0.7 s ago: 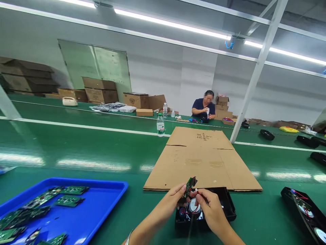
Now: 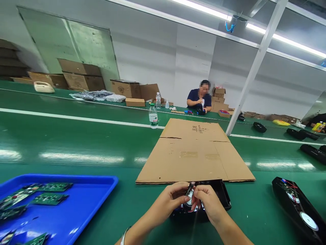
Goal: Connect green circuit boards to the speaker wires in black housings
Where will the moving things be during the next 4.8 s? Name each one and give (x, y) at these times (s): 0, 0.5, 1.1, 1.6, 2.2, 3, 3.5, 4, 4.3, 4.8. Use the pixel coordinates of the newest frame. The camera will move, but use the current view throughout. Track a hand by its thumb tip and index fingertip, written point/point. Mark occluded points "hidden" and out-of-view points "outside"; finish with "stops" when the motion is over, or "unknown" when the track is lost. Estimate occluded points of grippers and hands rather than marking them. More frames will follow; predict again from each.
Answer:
black speaker housing: (203, 199) (203, 199) (200, 202) (192, 198) (187, 195) stops
green circuit board: (189, 191) (188, 195) (171, 205) (177, 186) (177, 182) (183, 186) (182, 187) (185, 187) (185, 188) (180, 185)
left hand: (193, 198)/(196, 191) (192, 206)/(193, 206) (181, 203)/(179, 201) (184, 189)/(184, 179) (182, 185)/(183, 182) (184, 190)/(183, 197) (182, 187)/(182, 197) (183, 189)/(188, 195) (183, 187)/(190, 191) (180, 189)/(183, 196)
right hand: (194, 193)/(193, 203) (190, 197)/(191, 209) (211, 213)/(209, 212) (203, 192)/(202, 192) (188, 190)/(188, 189) (188, 195)/(188, 202) (187, 199)/(186, 206) (187, 196)/(188, 202) (187, 195)/(186, 197) (186, 195)/(186, 193)

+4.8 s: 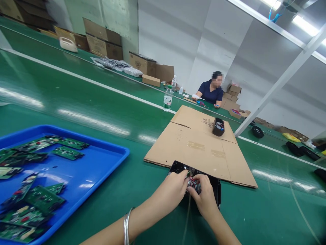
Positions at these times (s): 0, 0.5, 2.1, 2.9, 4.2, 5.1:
black speaker housing: (194, 185) (194, 185) (194, 185) (194, 185) (286, 208) hidden
left hand: (187, 178)/(189, 185) (188, 182)/(187, 186) (190, 179)/(192, 181) (191, 178)/(193, 183) (184, 170)/(185, 160) (184, 172)/(185, 163)
right hand: (190, 185)/(191, 183) (197, 180)/(196, 182) (194, 183)/(191, 190) (196, 183)/(192, 183) (282, 192)/(295, 187) (209, 140)/(210, 139)

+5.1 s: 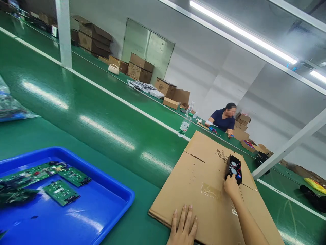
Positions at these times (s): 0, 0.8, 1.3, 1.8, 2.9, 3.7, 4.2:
black speaker housing: (234, 169) (221, 237) outside outside stops
green circuit board: hidden hidden hidden (46, 214) outside outside outside
left hand: (195, 235)/(197, 218) (184, 228)/(195, 213) (94, 232)/(113, 209) (65, 219)/(72, 201) outside outside outside
right hand: (225, 181)/(226, 180) outside outside outside outside outside outside

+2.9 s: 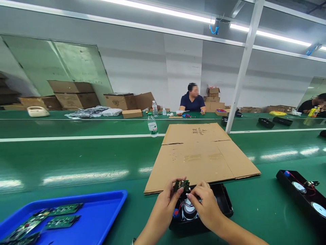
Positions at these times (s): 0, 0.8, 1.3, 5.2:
black speaker housing: (202, 207) (202, 207) (202, 207) (205, 198)
green circuit board: (181, 186) (188, 189) (189, 190) (184, 202)
left hand: (183, 187)/(183, 180) (190, 194)/(185, 193) (191, 194)/(191, 186) (190, 201)/(185, 196)
right hand: (188, 192)/(190, 202) (193, 190)/(193, 202) (197, 192)/(196, 201) (219, 201)/(214, 180)

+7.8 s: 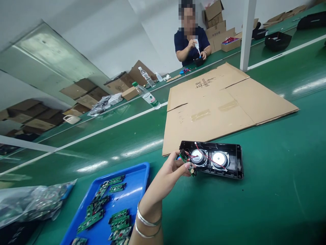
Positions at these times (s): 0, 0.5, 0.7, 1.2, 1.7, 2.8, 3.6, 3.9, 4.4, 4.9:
black speaker housing: (211, 160) (211, 160) (210, 160) (208, 159) (205, 158) stops
green circuit board: (187, 162) (185, 159) (183, 157) (187, 154) (191, 153) (196, 153) (193, 155) (186, 152) (193, 151) (196, 155)
left hand: (192, 162)/(190, 154) (191, 160)/(189, 153) (191, 159)/(188, 151) (191, 155)/(187, 149) (193, 153)/(192, 148) (196, 158)/(201, 146) (193, 159)/(201, 154) (187, 154)/(189, 148) (194, 153)/(195, 145) (196, 156)/(200, 150)

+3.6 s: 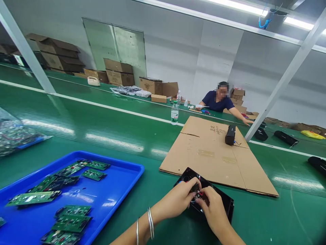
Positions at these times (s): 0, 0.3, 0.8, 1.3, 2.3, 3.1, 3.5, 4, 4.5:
black speaker housing: (205, 197) (205, 197) (205, 197) (205, 197) (205, 197) (218, 210) outside outside hidden
green circuit board: (195, 189) (189, 182) (194, 185) (197, 190) (198, 189) (214, 193) outside hidden hidden
black speaker housing: (231, 135) (231, 135) (231, 135) (231, 135) (231, 135) (231, 135) (231, 135) (231, 135) (221, 136)
left hand: (193, 193)/(202, 192) (190, 185)/(193, 180) (194, 187)/(197, 180) (196, 191)/(202, 188) (195, 190)/(200, 189) (194, 176)/(193, 173) (199, 173)/(198, 166) (201, 179)/(203, 172) (207, 176)/(203, 169)
right hand: (199, 197)/(197, 197) (200, 193)/(197, 190) (202, 192)/(198, 198) (202, 193)/(202, 205) (202, 194)/(200, 187) (231, 242)/(227, 198) outside (227, 162)/(225, 157) (220, 149)/(219, 149)

